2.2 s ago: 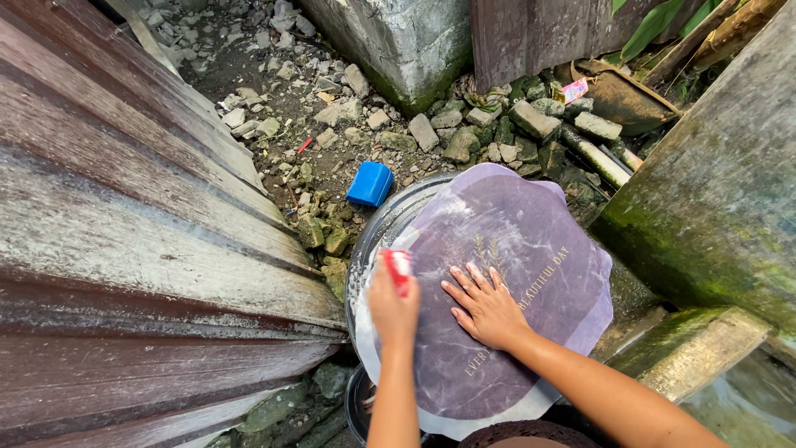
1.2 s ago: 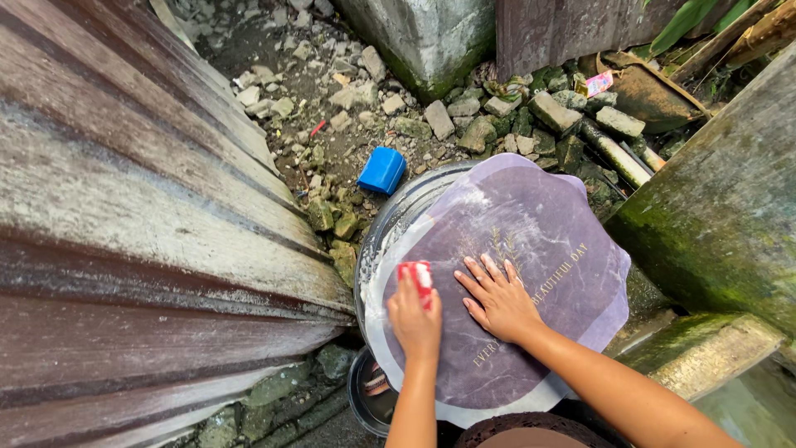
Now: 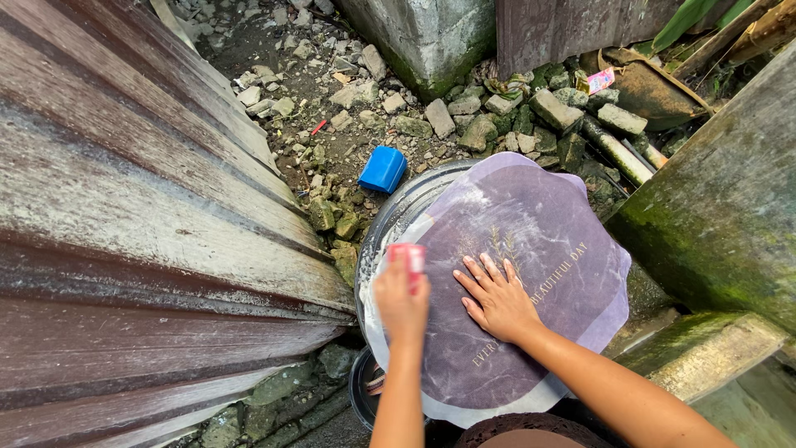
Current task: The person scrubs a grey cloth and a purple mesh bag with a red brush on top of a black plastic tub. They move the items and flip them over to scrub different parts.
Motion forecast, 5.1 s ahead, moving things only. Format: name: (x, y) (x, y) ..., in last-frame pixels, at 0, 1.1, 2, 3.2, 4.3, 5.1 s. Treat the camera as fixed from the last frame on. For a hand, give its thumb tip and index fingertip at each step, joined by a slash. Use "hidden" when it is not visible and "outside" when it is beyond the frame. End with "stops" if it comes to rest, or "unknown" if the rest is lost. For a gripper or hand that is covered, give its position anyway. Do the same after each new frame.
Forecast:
red scrub brush: (407, 265) (413, 248) (418, 219) (430, 225) (383, 224) (437, 230)
left hand: (419, 279)/(398, 249) (428, 262)/(406, 234) (427, 230)/(414, 203) (442, 239)/(425, 207) (398, 233)/(363, 210) (449, 242)/(427, 211)
right hand: (464, 301)/(457, 270) (462, 302)/(454, 272) (453, 267)/(453, 235) (454, 269)/(454, 236) (453, 268)/(461, 232) (454, 272)/(461, 237)

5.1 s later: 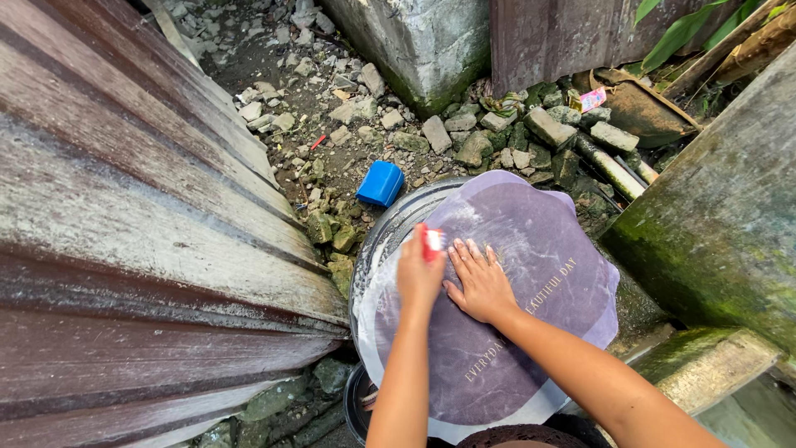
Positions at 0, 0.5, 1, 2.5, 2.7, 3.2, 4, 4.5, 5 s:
red scrub brush: (430, 243) (356, 265) (413, 267) (383, 275) (393, 265) (405, 248) (445, 271) (421, 266) (385, 270)
left hand: (442, 254)/(420, 224) (370, 273)/(342, 250) (428, 278)/(403, 251) (398, 297)/(372, 276) (403, 289)/(381, 263) (417, 268)/(397, 251) (468, 290)/(438, 267) (441, 286)/(409, 262) (405, 284)/(372, 261)
right hand: (447, 284)/(454, 249) (446, 283)/(454, 247) (446, 284)/(453, 248) (455, 217)/(461, 207) (462, 210)/(469, 202) (489, 208)/(509, 180) (468, 282)/(468, 250) (454, 288)/(454, 261) (449, 295)/(444, 265)

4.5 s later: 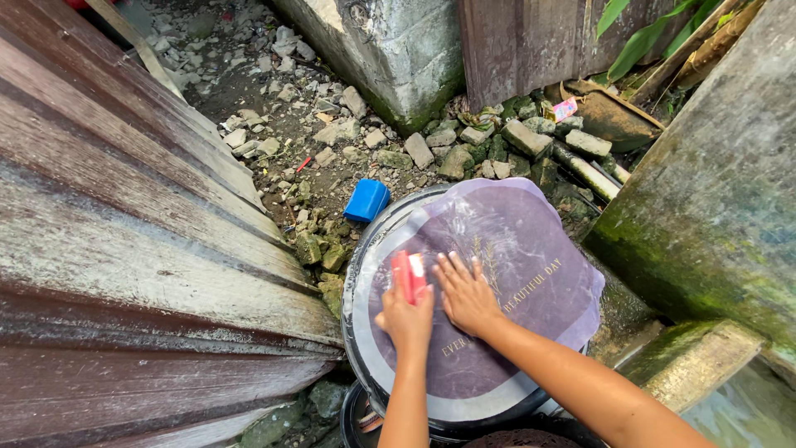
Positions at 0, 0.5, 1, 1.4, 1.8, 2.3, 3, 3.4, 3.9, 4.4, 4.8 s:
red scrub brush: (408, 275) (373, 281) (367, 274) (414, 270) (377, 259) (375, 249) (367, 237) (400, 246) (398, 245) (353, 248) (380, 274)
left hand: (429, 293)/(397, 271) (394, 294)/(360, 273) (387, 286)/(353, 267) (433, 287)/(403, 261) (397, 275)/(365, 252) (391, 266)/(365, 247) (387, 252)/(359, 235) (414, 262)/(389, 238) (409, 257)/(380, 241) (370, 263)/(344, 242) (399, 289)/(367, 271)

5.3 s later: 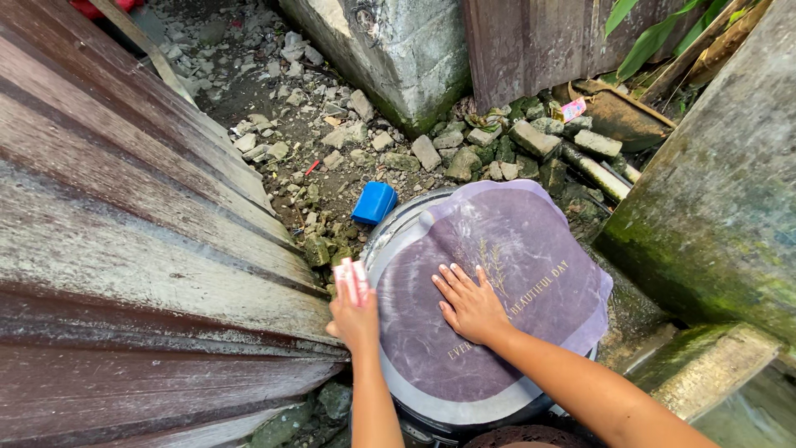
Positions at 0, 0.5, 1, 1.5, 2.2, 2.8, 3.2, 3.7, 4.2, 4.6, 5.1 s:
red scrub brush: (352, 281) (348, 298) (380, 292) (427, 292) (495, 250) (472, 259) (422, 300) (456, 273) (443, 245) (458, 224) (424, 245)
purple cloth mat with gold lettering: (488, 294) (486, 296) (488, 294) (485, 299) (483, 300) (475, 319) (466, 328) stops
left hand: (371, 291)/(341, 279) (371, 302)/(337, 293) (402, 305)/(367, 290) (442, 315)/(410, 279) (475, 270)/(438, 249) (429, 320)/(422, 291) (428, 331)/(407, 293) (434, 322)/(405, 298) (435, 324)/(406, 300) stops
right hand: (442, 305)/(435, 275) (441, 304)/(436, 274) (442, 303)/(437, 273) (445, 314)/(443, 270) (493, 271)/(517, 244) (479, 274)/(492, 258) (424, 326)/(418, 292) (456, 299)/(453, 267) (442, 267)/(439, 249) (450, 243)/(446, 222) (428, 260)/(416, 239)

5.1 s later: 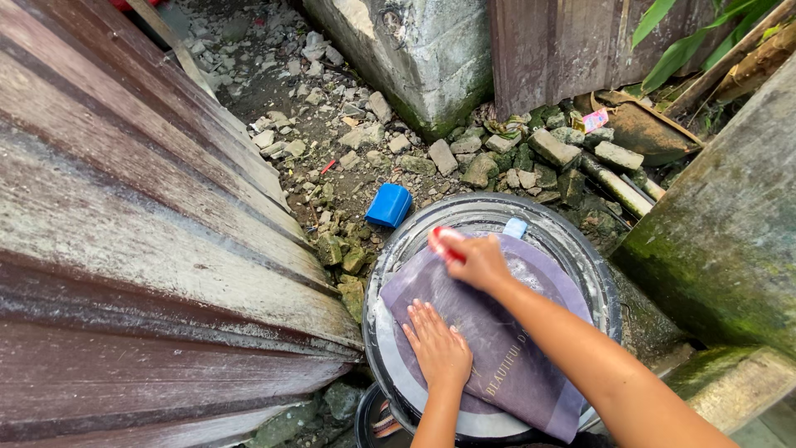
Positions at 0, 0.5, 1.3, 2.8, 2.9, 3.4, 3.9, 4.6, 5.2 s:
red scrub brush: (446, 245) (455, 273) (529, 258) (546, 254) (544, 258) (532, 271) (520, 266) (525, 271) (563, 254)
purple cloth mat with gold lettering: (483, 331) (484, 330) (483, 327) (480, 330) (479, 327) (474, 331) (484, 325) (482, 342) (484, 348)
left hand: (452, 330)/(423, 305) (452, 330)/(423, 305) (451, 326)/(424, 301) (449, 260)/(427, 238) (447, 248)/(428, 228) (442, 249)/(434, 253) (461, 259)/(433, 235) (454, 296)/(446, 309) (456, 311)/(449, 321)
right hand: (449, 261)/(438, 239) (459, 290)/(449, 261) (521, 278)/(527, 249) (533, 272)/(547, 242) (533, 277)/(548, 246) (523, 293)/(537, 258) (509, 287)/(520, 258) (514, 291)/(531, 260) (551, 269)/(560, 245)

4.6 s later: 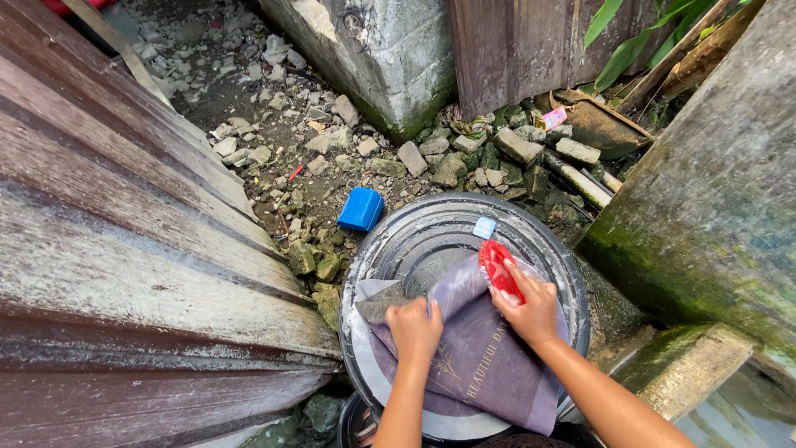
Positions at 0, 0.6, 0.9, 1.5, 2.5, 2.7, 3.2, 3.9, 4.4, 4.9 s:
red scrub brush: (501, 273) (537, 253) (445, 305) (448, 295) (525, 252) (442, 298) (489, 259) (461, 273) (528, 254) (528, 262)
left hand: (435, 302)/(428, 315) (437, 317)/(431, 327) (436, 316)/(429, 327) (436, 316)/(430, 327) (436, 316)/(430, 327) (438, 321)/(430, 327) (437, 316)/(431, 326) (438, 315)/(432, 326) (441, 319)/(430, 326) (412, 233)/(415, 231)
right hand: (492, 293)/(507, 261) (526, 268)/(534, 244) (456, 321)/(450, 293) (454, 320)/(447, 288) (516, 269)/(524, 241) (447, 321)/(441, 287) (483, 277)/(487, 247) (463, 297)/(463, 267) (521, 271)/(532, 239) (520, 269)/(539, 240)

